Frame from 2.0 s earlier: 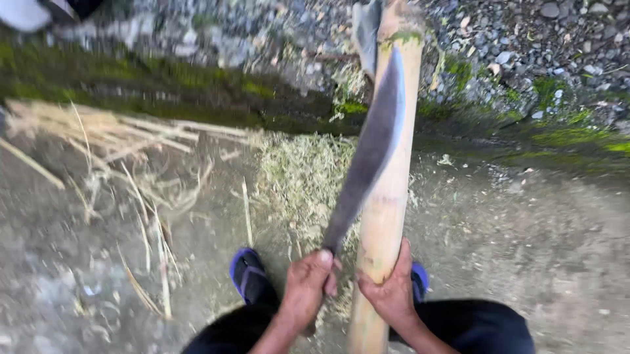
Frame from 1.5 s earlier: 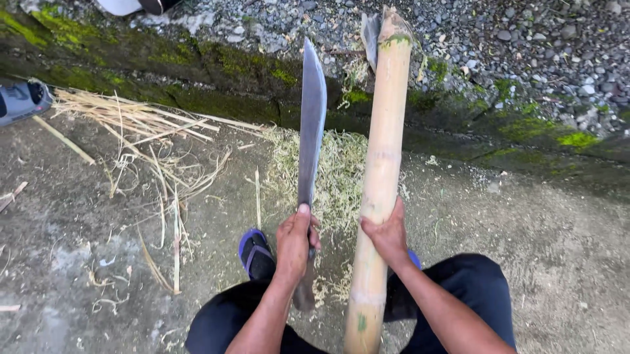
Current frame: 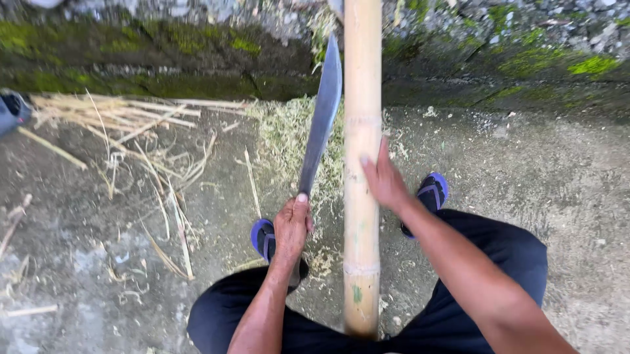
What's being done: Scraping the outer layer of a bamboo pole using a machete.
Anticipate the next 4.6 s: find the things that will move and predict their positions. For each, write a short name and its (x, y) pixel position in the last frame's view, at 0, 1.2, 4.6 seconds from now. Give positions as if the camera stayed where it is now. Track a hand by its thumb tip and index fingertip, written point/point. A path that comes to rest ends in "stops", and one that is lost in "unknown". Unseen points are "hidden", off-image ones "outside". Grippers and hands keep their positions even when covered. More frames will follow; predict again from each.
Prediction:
machete with wooden handle: (313, 162) (365, 127) (313, 106)
left hand: (302, 197)/(309, 213) (307, 139)/(304, 144) (336, 166)/(335, 167)
right hand: (365, 156)/(385, 135) (439, 102)/(428, 109) (373, 220)/(361, 204)

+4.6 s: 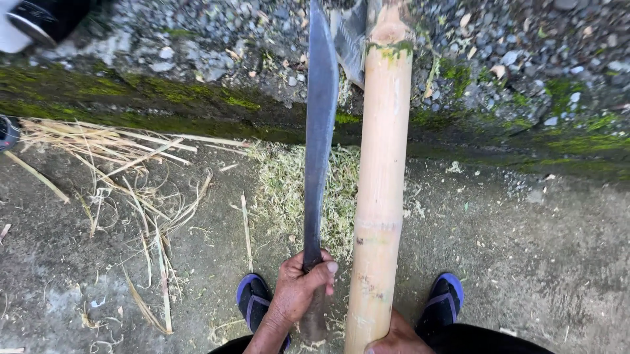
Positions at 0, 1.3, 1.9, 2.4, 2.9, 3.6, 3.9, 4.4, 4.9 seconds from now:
machete with wooden handle: (316, 177) (246, 217) (334, 276) (369, 276) (366, 191) (368, 217) (349, 274) outside (349, 236)
thick pale bamboo pole: (377, 246) (372, 259) (366, 262) stops
left hand: (335, 264)/(334, 263) (286, 296)/(286, 293) (311, 332)/(311, 329) (321, 298)/(315, 293) (342, 208)/(313, 207) (338, 231)/(310, 226) (325, 287)/(299, 278) outside (324, 254)/(294, 252)
right hand: (374, 342)/(362, 295) (349, 253)/(347, 249) outside (429, 280)/(443, 266) (431, 203)/(449, 188) (426, 234)/(445, 212) (410, 294)/(432, 272) outside/(410, 353) (413, 251)/(427, 235)

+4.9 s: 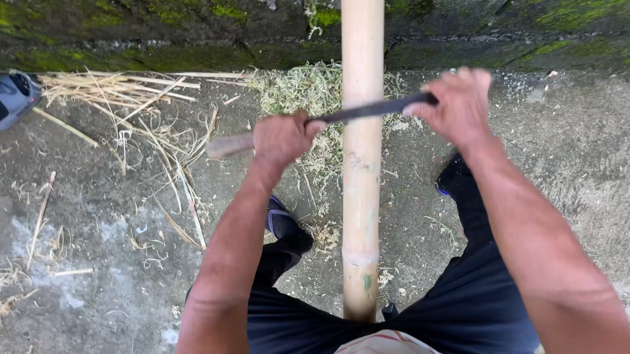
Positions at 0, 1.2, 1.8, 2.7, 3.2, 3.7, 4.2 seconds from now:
machete with wooden handle: (346, 114) (344, 106) (341, 214) (339, 123) (340, 215) (337, 183) (341, 240)
left hand: (325, 129)/(300, 139) (320, 121)/(296, 131) (319, 219)/(297, 223) (327, 133)/(301, 149) (340, 217)/(321, 226) (335, 180)/(316, 198) (335, 246)/(326, 250)
right hand: (406, 118)/(420, 107) (403, 108)/(418, 103) (395, 215)/(408, 197) (402, 104)/(415, 101) (408, 196)/(416, 185) (402, 157)/(410, 147) (408, 222)/(419, 206)

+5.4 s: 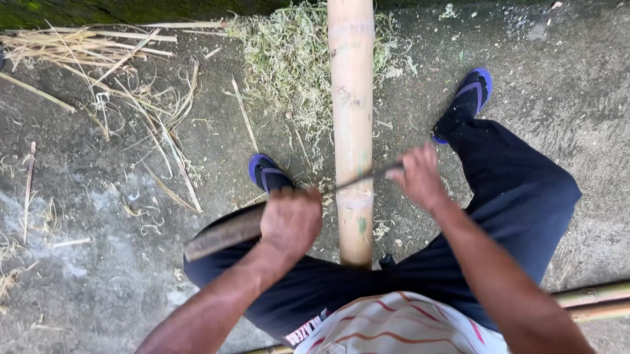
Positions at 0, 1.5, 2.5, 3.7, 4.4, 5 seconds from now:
machete with wooden handle: (320, 194) (316, 85) (318, 94) (317, 194) (323, 193) (323, 185)
left hand: (307, 205)/(305, 204) (300, 102)/(287, 107) (304, 109)/(290, 115) (301, 194)/(291, 197) (310, 192)/(297, 200) (311, 192)/(308, 195)
right hand: (385, 176)/(394, 164) (395, 78)/(414, 69) (395, 85)/(414, 73) (392, 181)/(412, 169) (395, 178)/(415, 167) (394, 169)/(411, 154)

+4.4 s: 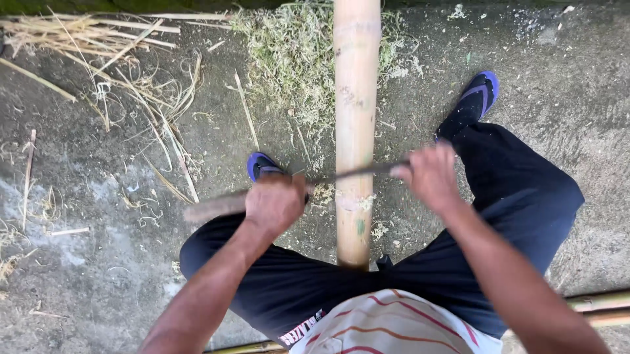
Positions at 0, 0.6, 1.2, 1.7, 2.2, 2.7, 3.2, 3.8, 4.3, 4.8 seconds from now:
machete with wooden handle: (319, 182) (319, 174) (314, 205) (312, 183) (314, 157) (310, 191) (317, 181) (331, 32) (330, 106) (322, 183)
left hand: (305, 180)/(292, 187) (306, 180)/(303, 183) (299, 211)/(299, 212) (293, 184)/(281, 187) (288, 167)/(279, 173) (298, 202)/(292, 205) (302, 186)/(287, 190) (310, 43)/(295, 59) (306, 116)/(292, 128) (309, 185)/(293, 189)
right hand: (392, 170)/(413, 159) (391, 161)/(409, 146) (387, 202)/(400, 190) (380, 185)/(401, 168) (375, 166)/(399, 149) (384, 187)/(401, 172) (384, 180)/(406, 164) (405, 24)/outside (388, 110)/(417, 98) (380, 188)/(405, 170)

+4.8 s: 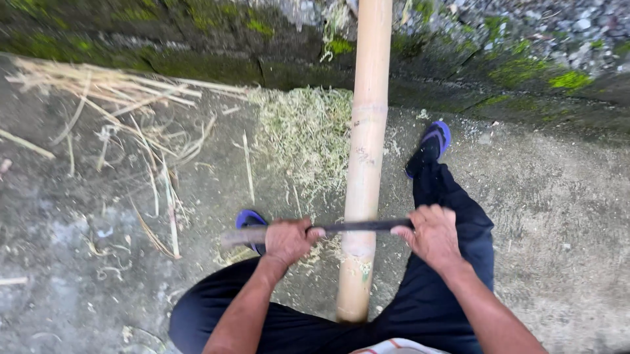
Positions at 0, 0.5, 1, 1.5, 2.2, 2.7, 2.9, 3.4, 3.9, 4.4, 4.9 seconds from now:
machete with wooden handle: (337, 227) (343, 117) (348, 134) (338, 201) (339, 202) (341, 108) (339, 164) (344, 125) (342, 123) (337, 197) (350, 130)
left hand: (326, 229)/(305, 235) (331, 124)/(308, 136) (331, 142)/(310, 153) (326, 198)/(305, 212) (328, 202)/(303, 214) (334, 110)/(311, 123) (333, 168)/(307, 182) (331, 130)/(306, 143) (335, 124)/(314, 139) (322, 200)/(299, 211) (324, 134)/(310, 145)
right hand: (393, 230)/(409, 216) (397, 121)/(418, 109) (404, 137)/(416, 125) (397, 203)/(411, 190) (396, 205)/(412, 193) (402, 117)/(415, 108) (398, 168)/(414, 160) (400, 135)/(418, 128) (401, 131)/(419, 124) (391, 200)/(409, 187) (396, 126)/(417, 110)

